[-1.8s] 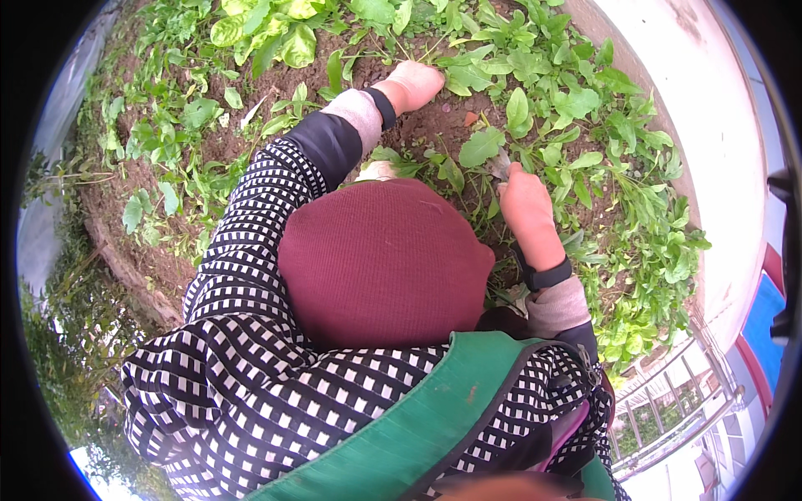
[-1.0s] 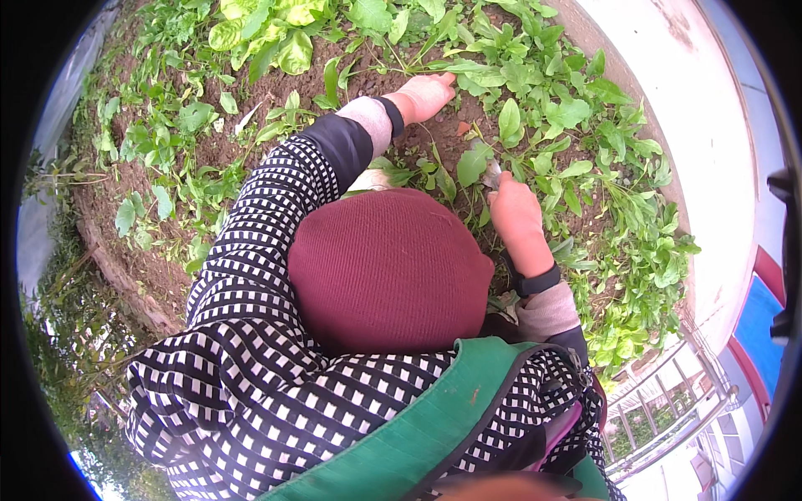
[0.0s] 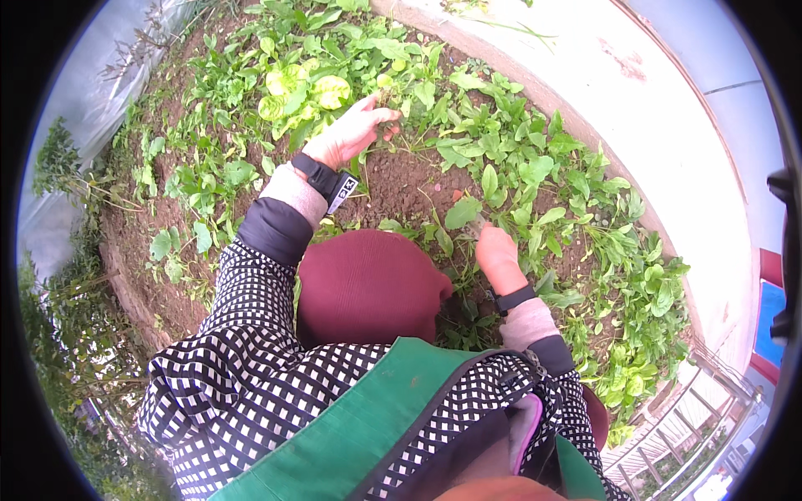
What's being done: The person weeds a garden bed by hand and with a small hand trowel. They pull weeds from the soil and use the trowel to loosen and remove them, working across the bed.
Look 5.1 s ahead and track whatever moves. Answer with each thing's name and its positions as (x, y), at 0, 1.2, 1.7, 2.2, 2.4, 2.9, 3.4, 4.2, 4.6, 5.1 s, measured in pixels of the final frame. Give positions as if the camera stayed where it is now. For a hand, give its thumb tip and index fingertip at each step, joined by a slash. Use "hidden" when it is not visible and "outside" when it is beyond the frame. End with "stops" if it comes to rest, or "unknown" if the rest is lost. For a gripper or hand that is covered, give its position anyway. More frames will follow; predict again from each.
small thin weed sprig: (386, 103) (464, 3) hidden hidden hidden hidden hidden hidden hidden hidden
left hand: (392, 112)/(397, 92) (446, 5)/outside (414, 122)/(413, 115) (414, 120)/(413, 119) (418, 128)/(415, 126) (434, 121)/(446, 105) (432, 112)/(447, 105) (449, 65)/(450, 55) (443, 89)/(446, 82) (464, 83)/(450, 57)
right hand: (487, 236)/(487, 234) (482, 246)/(484, 239) (489, 254)/(490, 243) (488, 256)/(491, 245) (482, 258)/(492, 248) (490, 257)/(493, 247) (487, 260)/(494, 252) (485, 263)/(493, 254) stops

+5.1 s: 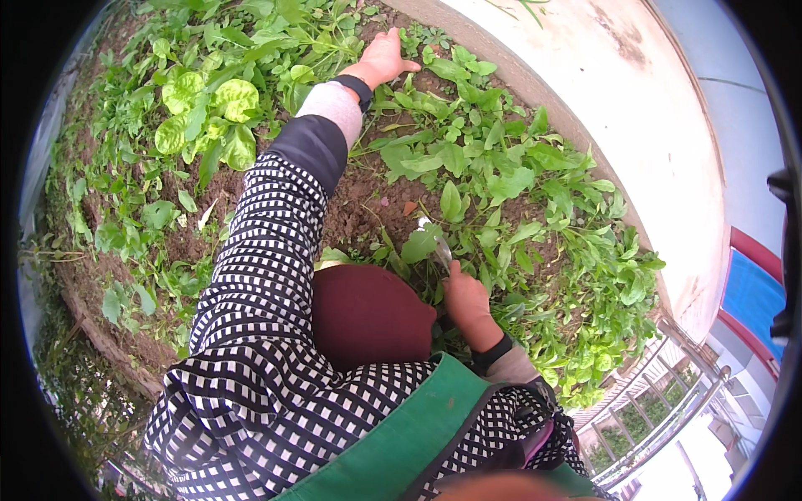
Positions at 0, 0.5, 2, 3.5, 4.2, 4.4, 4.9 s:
small metal hand trowel: (441, 250) (442, 252) (440, 251) (616, 117) stops
bunch of leafy green weeds: hidden (410, 29) (367, 37) (342, 41) (142, 311) (149, 325) (155, 329)
left hand: (415, 61)/(395, 28) (422, 39)/(415, 32) (397, 60)/(394, 31) (372, 43)/(372, 46) (157, 301)/(160, 301) (165, 323)/(167, 323) (170, 328)/(173, 328)
right hand: (446, 284)/(456, 272) (453, 288)/(454, 272) (450, 289)/(452, 275) (487, 121)/(485, 113) (488, 120)/(482, 113) (476, 151)/(467, 140) (472, 122)/(475, 114)

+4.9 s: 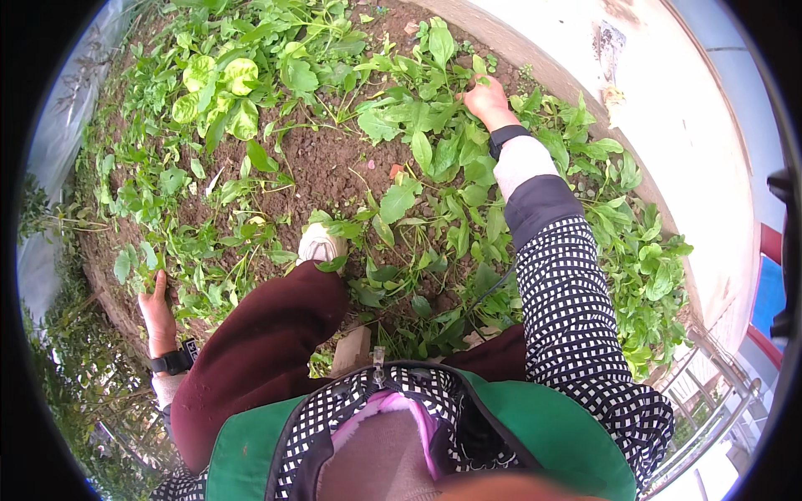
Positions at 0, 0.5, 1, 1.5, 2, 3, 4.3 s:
bunch of leafy green weeds: (147, 271) (148, 263) (149, 268) (166, 249) (294, 167) (177, 203) (166, 210)
long-stemmed leafy weed: (474, 73) (468, 70) (470, 73) (498, 59) (329, 152) hidden hidden
left hand: (160, 271)/(164, 273) (161, 263)/(164, 265) (163, 267)/(166, 268) (183, 243)/(185, 241) (302, 195)/(307, 167) (200, 215)/(193, 201) (187, 220)/(182, 209)
right hand: (466, 92)/(469, 85) (472, 94)/(470, 91) (473, 95)/(466, 90) (477, 91)/(480, 91) (313, 197)/(315, 198) (449, 103)/(438, 87) (476, 80)/(480, 78)

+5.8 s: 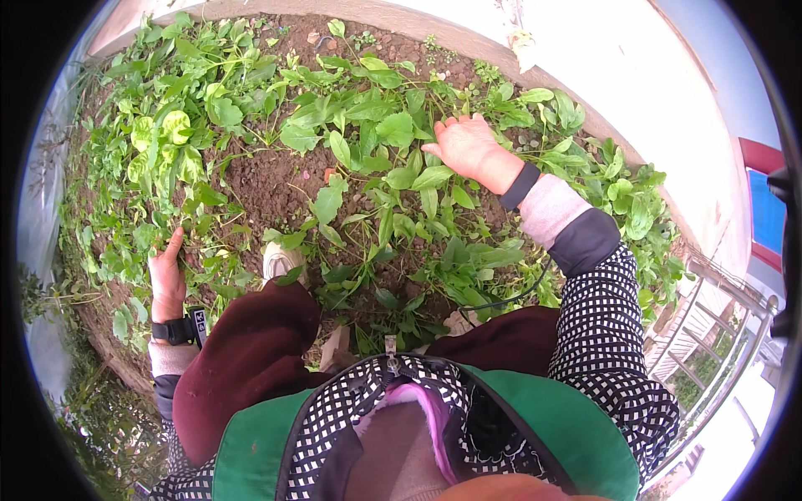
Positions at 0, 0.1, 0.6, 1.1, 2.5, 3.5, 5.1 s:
bunch of leafy green weeds: (160, 223) (161, 221) (157, 233) (156, 233) (150, 244) (151, 244) (158, 226)
left hand: (180, 230)/(177, 225) (181, 230)/(176, 224) (174, 239)/(170, 235) (172, 243)/(167, 237) (167, 252)/(168, 251) (169, 250)/(172, 250) (173, 234)/(172, 231)
right hand: (428, 146)/(447, 132) (437, 117)/(448, 110) (470, 91)/(471, 78) (469, 81)/(470, 74) (528, 65)/(526, 61) (508, 121)/(507, 115) (529, 129)/(540, 119)

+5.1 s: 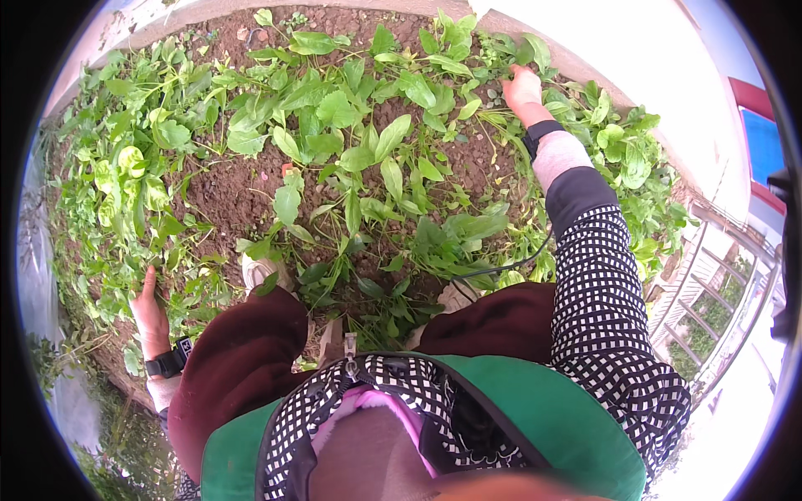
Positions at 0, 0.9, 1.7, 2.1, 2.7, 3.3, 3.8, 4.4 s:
bunch of leafy green weeds: (134, 266) (135, 269) (135, 271) (136, 272) (134, 264) (135, 264) (136, 261) (163, 176)
left hand: (150, 269)/(149, 266) (149, 274)/(154, 273) (151, 274)/(153, 270) (150, 272)/(151, 269) (150, 267)/(152, 267) (148, 269)/(152, 268) (151, 264)/(152, 264) (176, 191)/(176, 182)
right hand: (499, 81)/(511, 68) (492, 73)/(512, 73) (504, 89)/(500, 80) (523, 88)/(518, 85) (490, 93)/(485, 87) (475, 136)/(464, 123) (453, 131)/(442, 121) (381, 142)/(375, 136)

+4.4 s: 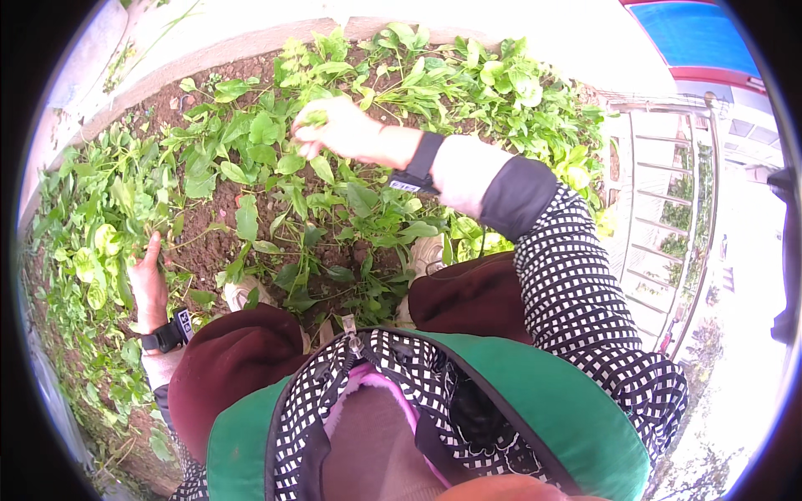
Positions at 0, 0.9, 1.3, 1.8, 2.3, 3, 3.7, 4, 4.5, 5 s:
bunch of leafy green weeds: (140, 228) (195, 184) (129, 237) (77, 249) hidden hidden hidden hidden hidden hidden
left hand: (154, 237)/(152, 232) (201, 219)/(192, 212) (156, 256)/(147, 247) (99, 266)/(95, 261) unknown
right hand: (299, 136)/(295, 135) (192, 217)/(191, 226) (215, 220)/(216, 224) (260, 196)/(262, 203) (283, 173)/(286, 175) (462, 71)/(463, 76) (466, 110)/(466, 109) (471, 118)/(469, 118) (459, 122)/(464, 125) (461, 125)/(466, 127)

